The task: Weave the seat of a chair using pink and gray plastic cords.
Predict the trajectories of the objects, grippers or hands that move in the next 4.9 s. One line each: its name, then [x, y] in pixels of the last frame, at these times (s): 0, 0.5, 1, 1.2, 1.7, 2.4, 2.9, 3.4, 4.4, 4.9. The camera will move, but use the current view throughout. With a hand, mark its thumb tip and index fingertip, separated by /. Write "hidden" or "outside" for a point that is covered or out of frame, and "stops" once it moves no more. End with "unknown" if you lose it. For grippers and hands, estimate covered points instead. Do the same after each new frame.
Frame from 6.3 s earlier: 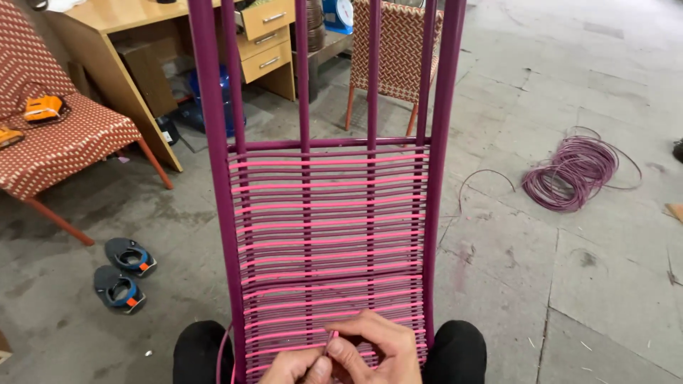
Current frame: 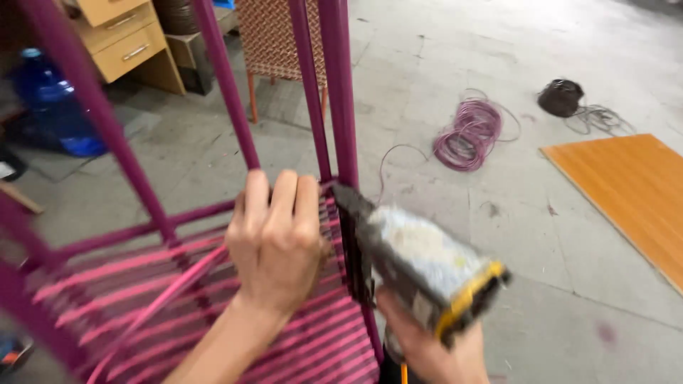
pair of pink and purple plastic cords: [208, 262] [196, 268] [211, 264] [213, 271] [191, 240] [205, 207] [229, 197] [228, 192] [224, 225] [239, 215]
left hand: [296, 210]/[301, 203] [309, 191]/[312, 190] [322, 186]/[315, 189] [323, 197]/[311, 201] [205, 249]/[217, 217] [205, 230]/[237, 190] [208, 219]/[238, 184] [197, 214]/[238, 186] [215, 244]/[251, 195] [217, 263]/[251, 186]

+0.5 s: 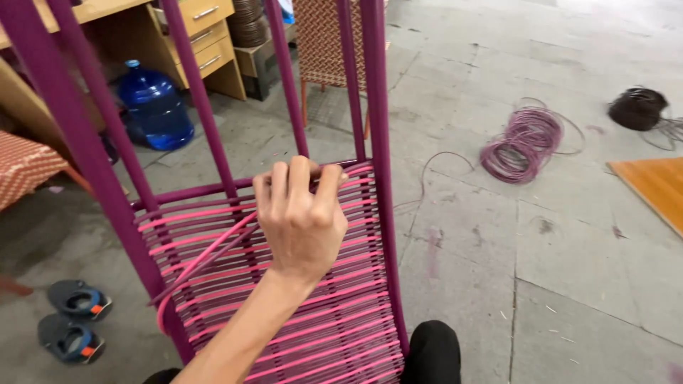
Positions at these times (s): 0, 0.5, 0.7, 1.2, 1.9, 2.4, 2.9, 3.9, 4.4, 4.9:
pair of pink and purple plastic cords: [235, 231] [246, 231] [248, 237] [233, 210] [245, 184] [265, 177] [265, 174] [259, 199] [271, 192] [264, 196]
left hand: [331, 178]/[332, 176] [342, 175]/[336, 176] [343, 184]/[331, 186] [243, 219]/[254, 191] [244, 204]/[271, 173] [247, 193]/[272, 166] [239, 190]/[273, 170] [250, 215]/[282, 176] [251, 231]/[282, 169] [245, 204]/[278, 180]

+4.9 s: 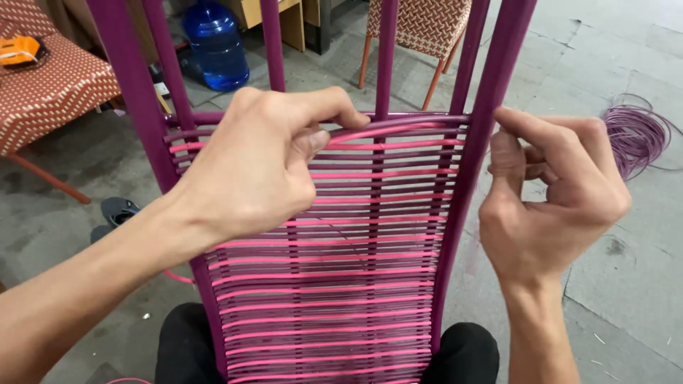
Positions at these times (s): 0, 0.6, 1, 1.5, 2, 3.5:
pair of pink and purple plastic cords: [333, 137] [332, 130] [353, 129] [346, 122] [348, 125] [358, 127]
left hand: [309, 143]/[355, 119] [318, 126]/[355, 125] [333, 132]/[361, 125] [329, 138]/[366, 115] [310, 144]/[379, 104] [334, 149]/[348, 118]
right hand: [501, 129]/[498, 116] [499, 133]/[501, 117] [479, 125]/[483, 109] [436, 109]/[423, 100] [440, 117]/[413, 104] [434, 134]/[416, 114]

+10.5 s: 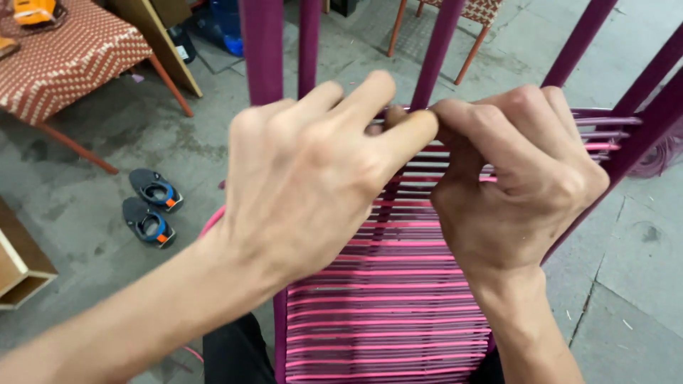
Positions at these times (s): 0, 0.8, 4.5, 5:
pair of pink and purple plastic cords: [390, 117] [411, 134] [330, 187] [286, 170]
left hand: [389, 150]/[417, 125] [359, 135]/[385, 141] [276, 212]/[260, 210] [269, 181]/[248, 176]
right hand: [468, 140]/[443, 121] [456, 166]/[433, 124] unknown

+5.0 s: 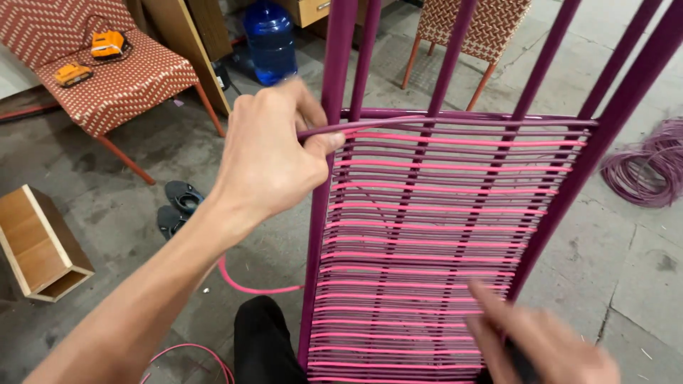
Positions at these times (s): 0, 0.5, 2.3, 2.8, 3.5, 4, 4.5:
pneumatic staple gun: hidden hidden hidden hidden [438, 307] [447, 244] [453, 245]
pair of pink and purple plastic cords: [347, 127] [345, 131] [304, 121] [304, 108] [300, 137] [304, 121] [312, 122]
left hand: [334, 134]/[319, 130] [336, 136]/[305, 127] [296, 143]/[272, 135] [289, 118]/[277, 119] [299, 150]/[286, 148] [308, 156]/[287, 145] [314, 158]/[294, 146]
right hand: [474, 325]/[478, 289] [370, 134]/[369, 120] [361, 151]/[339, 119] unknown

